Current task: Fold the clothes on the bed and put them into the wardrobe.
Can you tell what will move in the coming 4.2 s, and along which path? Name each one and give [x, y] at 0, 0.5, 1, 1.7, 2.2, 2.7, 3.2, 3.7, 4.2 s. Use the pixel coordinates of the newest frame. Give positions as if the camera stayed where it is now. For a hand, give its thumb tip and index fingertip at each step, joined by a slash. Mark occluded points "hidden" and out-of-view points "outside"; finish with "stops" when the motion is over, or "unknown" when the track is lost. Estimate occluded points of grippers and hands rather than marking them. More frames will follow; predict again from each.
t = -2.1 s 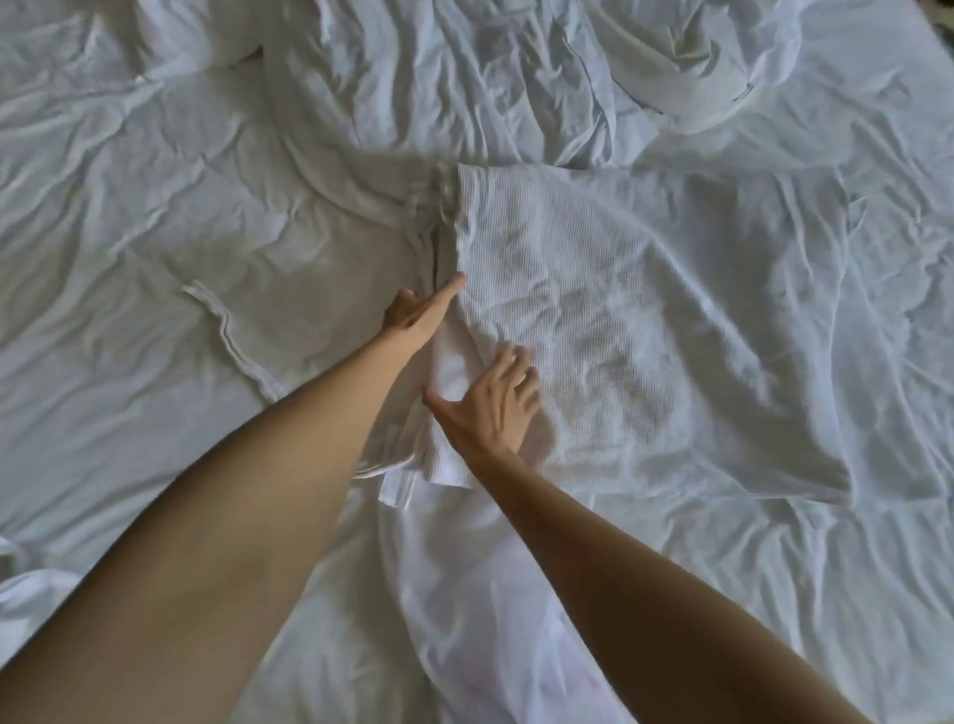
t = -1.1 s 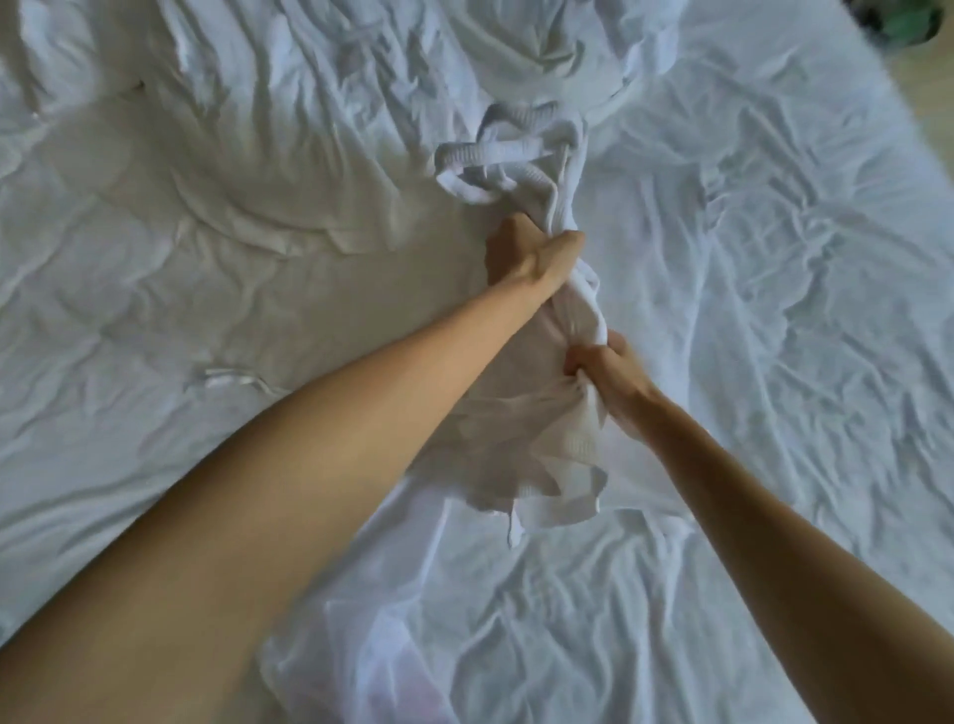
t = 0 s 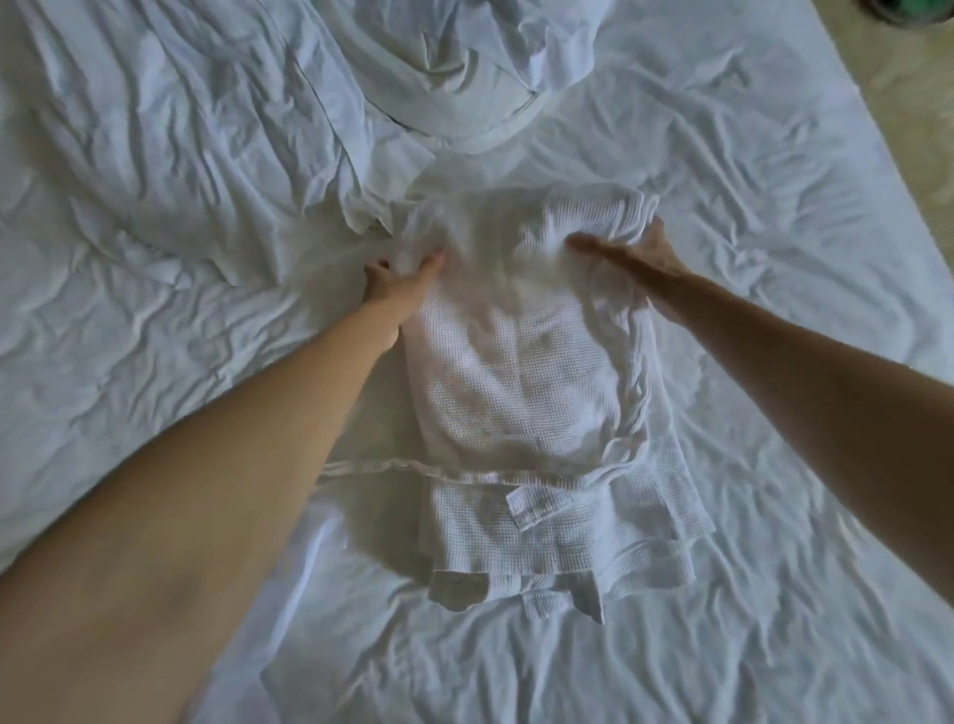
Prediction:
white waffle-weave bathrobe: [540, 391] [535, 390] [530, 387] [560, 512] [568, 508] [532, 508] [133, 695] hidden hidden
left hand: [451, 249]/[396, 267] [444, 274]/[413, 264] [422, 283]/[409, 258] [454, 574]/[474, 566] [503, 506]/[422, 503] [498, 512]/[471, 506] outside/[69, 694] unknown
right hand: [568, 241]/[623, 227] [554, 231]/[625, 240] [572, 265]/[584, 242] [675, 544]/[653, 515] [690, 515]/[752, 488] [578, 508]/[567, 515] [175, 723]/[217, 707] unknown

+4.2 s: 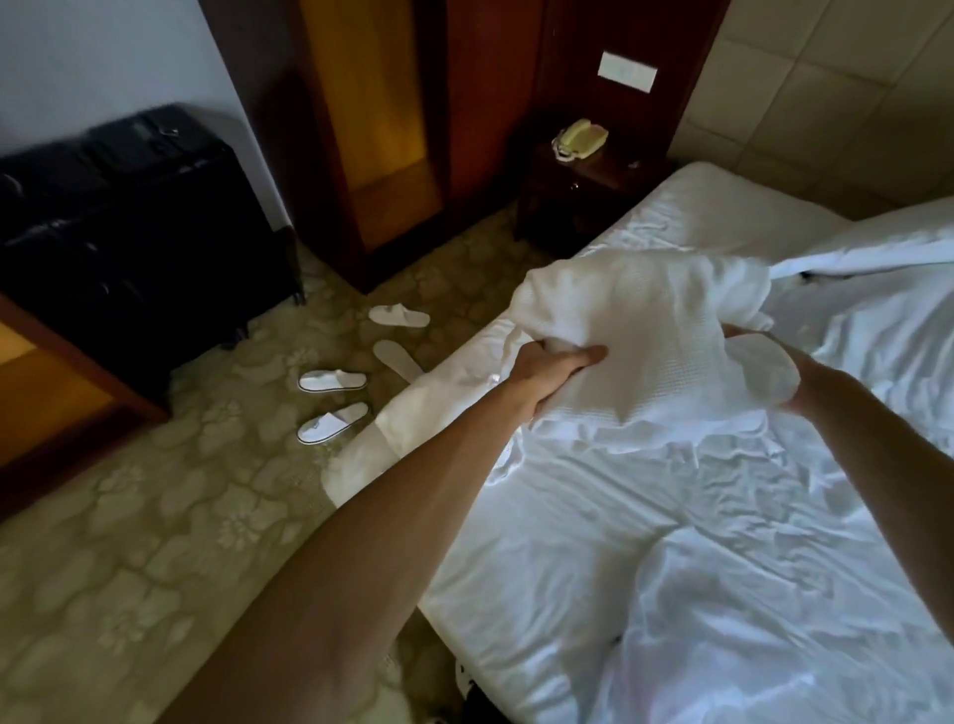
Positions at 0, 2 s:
white waffle-weave bathrobe: [648, 351] [432, 413]
white folded garment with straps: [447, 391] [453, 493]
left hand: [613, 346]/[571, 349] [409, 435]/[406, 450]

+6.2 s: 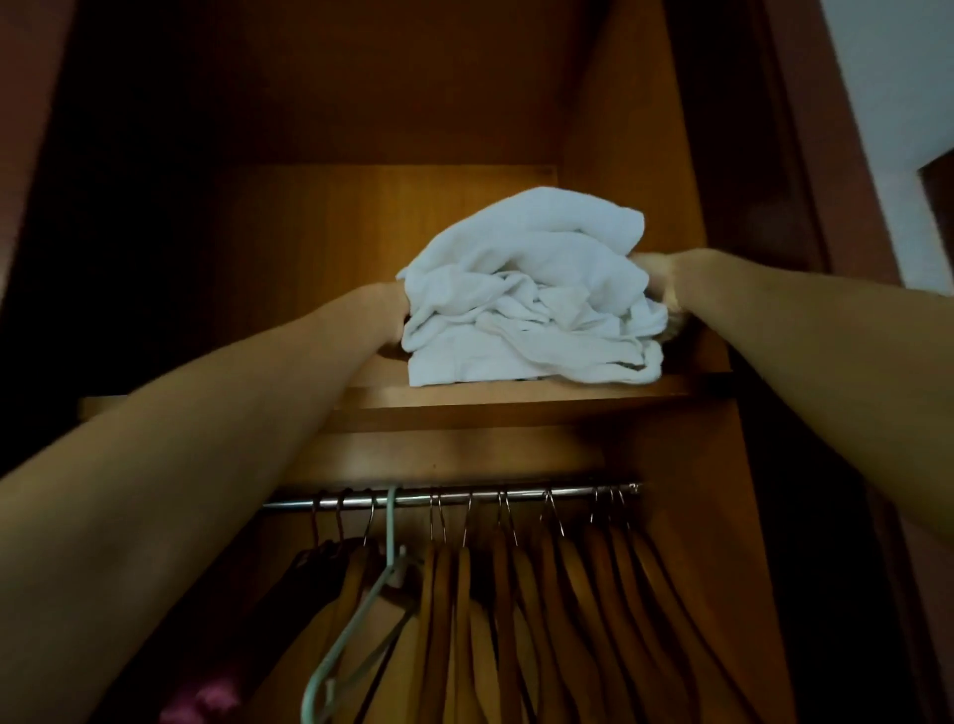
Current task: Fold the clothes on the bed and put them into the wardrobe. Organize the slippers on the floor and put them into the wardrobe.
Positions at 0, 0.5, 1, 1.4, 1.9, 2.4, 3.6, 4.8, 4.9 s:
white waffle-weave bathrobe: hidden hidden [530, 261] [564, 269] hidden hidden hidden hidden hidden
white folded garment with straps: hidden hidden [523, 350] [554, 368] hidden hidden hidden hidden hidden

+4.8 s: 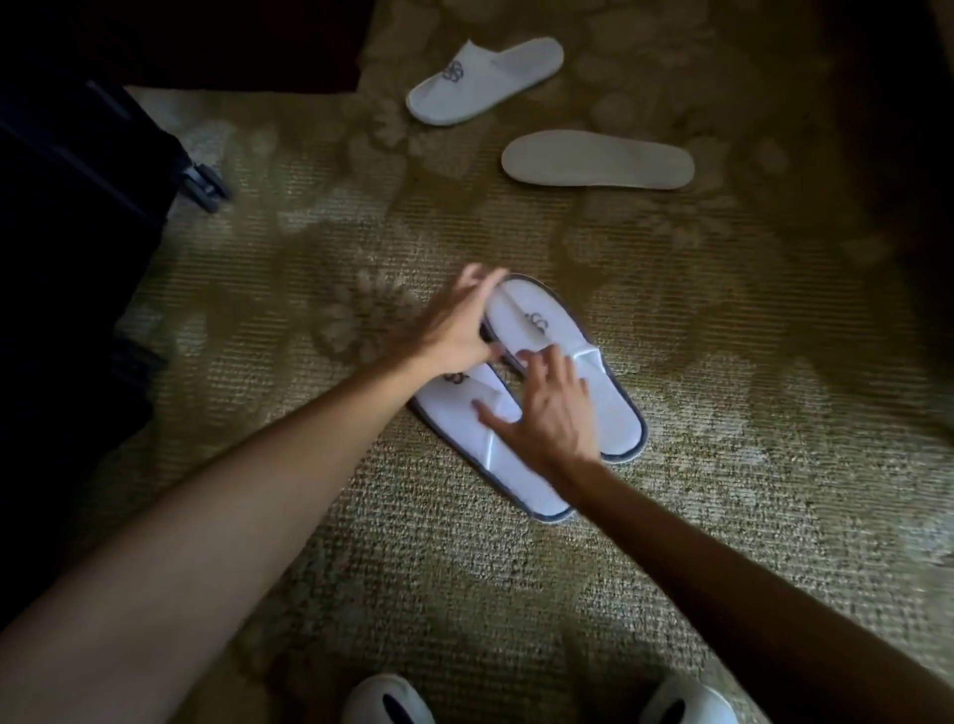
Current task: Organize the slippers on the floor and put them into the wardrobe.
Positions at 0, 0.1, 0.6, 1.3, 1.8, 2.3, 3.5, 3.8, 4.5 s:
white slipper with grey trim: [492, 440] [494, 428] [464, 409] [364, 364] [367, 375] stops
white slipper with grey trim: [574, 363] [550, 349] [552, 362] [444, 320] stops
thin white slipper with flower logo: [484, 81] [484, 81] [484, 81] [484, 81] [484, 81] [484, 81] [538, 108] [591, 163] [627, 244]
thin white slipper with flower logo: [596, 160] [596, 160] [596, 160] [596, 160] [596, 160] [596, 160] [575, 185] [582, 228] [559, 305]
left hand: [491, 349]/[497, 273] [450, 344]/[410, 299] [417, 345]/[397, 339] [322, 311]/[298, 298] [343, 266]/[314, 238] [454, 169]/[435, 160] [472, 101]/[461, 104] [520, 125]/[513, 124] [549, 218]/[508, 223]
right hand: [473, 401]/[525, 354] [523, 356]/[581, 326] [533, 332]/[581, 325] [425, 293]/[474, 278] [439, 264]/[505, 238] [555, 211]/[595, 177] [598, 186]/[597, 166] [590, 233]/[596, 214] [625, 246]/[677, 223]

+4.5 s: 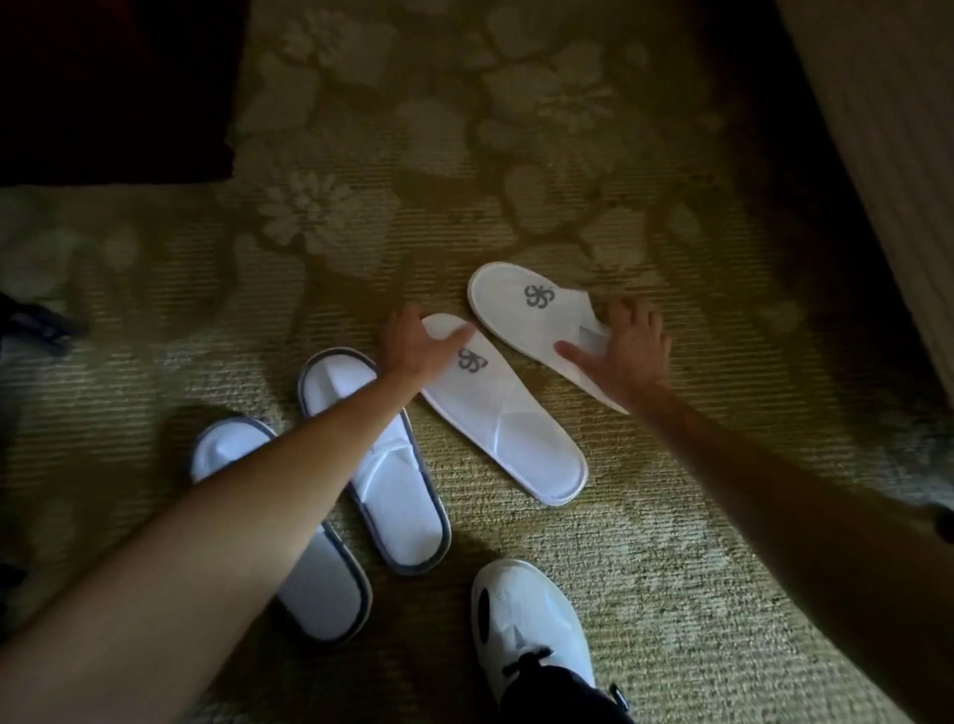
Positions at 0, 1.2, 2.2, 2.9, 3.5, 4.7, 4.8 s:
white slipper with grey trim: [298, 549] hidden hidden hidden hidden outside hidden
white slipper with grey trim: [382, 466] hidden hidden hidden hidden outside outside
thin white slipper with flower logo: [559, 328] [371, 467] hidden hidden hidden outside hidden
thin white slipper with flower logo: [499, 411] [289, 520] hidden hidden hidden outside hidden
left hand: [476, 326]/[431, 322] [267, 500]/[247, 517] unknown
right hand: [559, 348]/[608, 313] [335, 479]/[396, 459] unknown

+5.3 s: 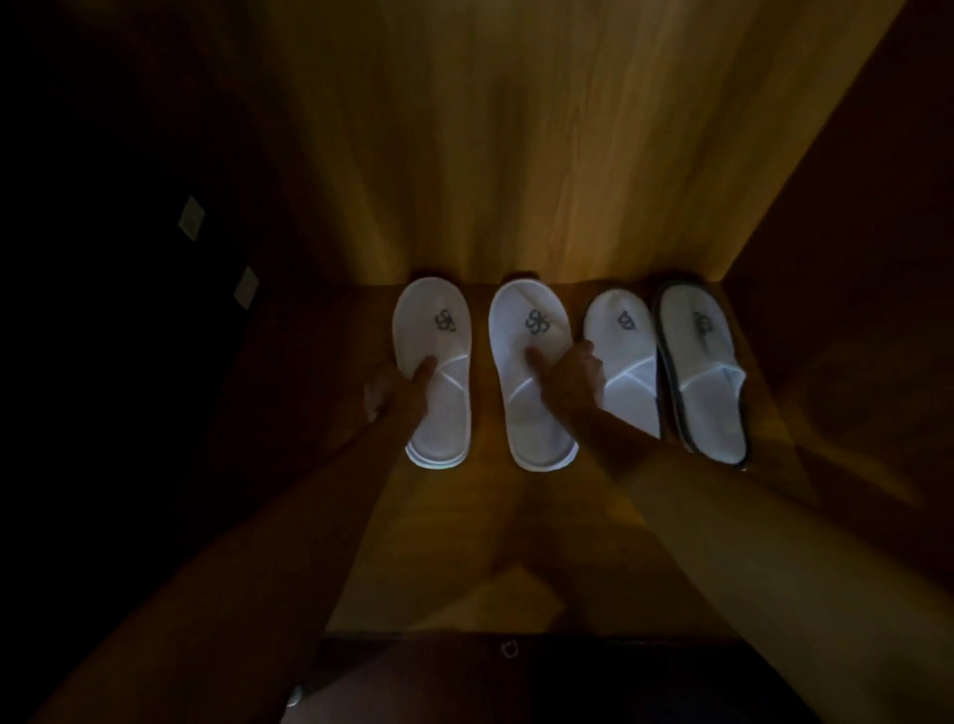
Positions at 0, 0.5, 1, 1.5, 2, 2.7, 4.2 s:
left hand: [434, 357]/[389, 363] [493, 350]/[438, 294] unknown
right hand: [527, 346]/[577, 351] [593, 339]/[631, 324] unknown

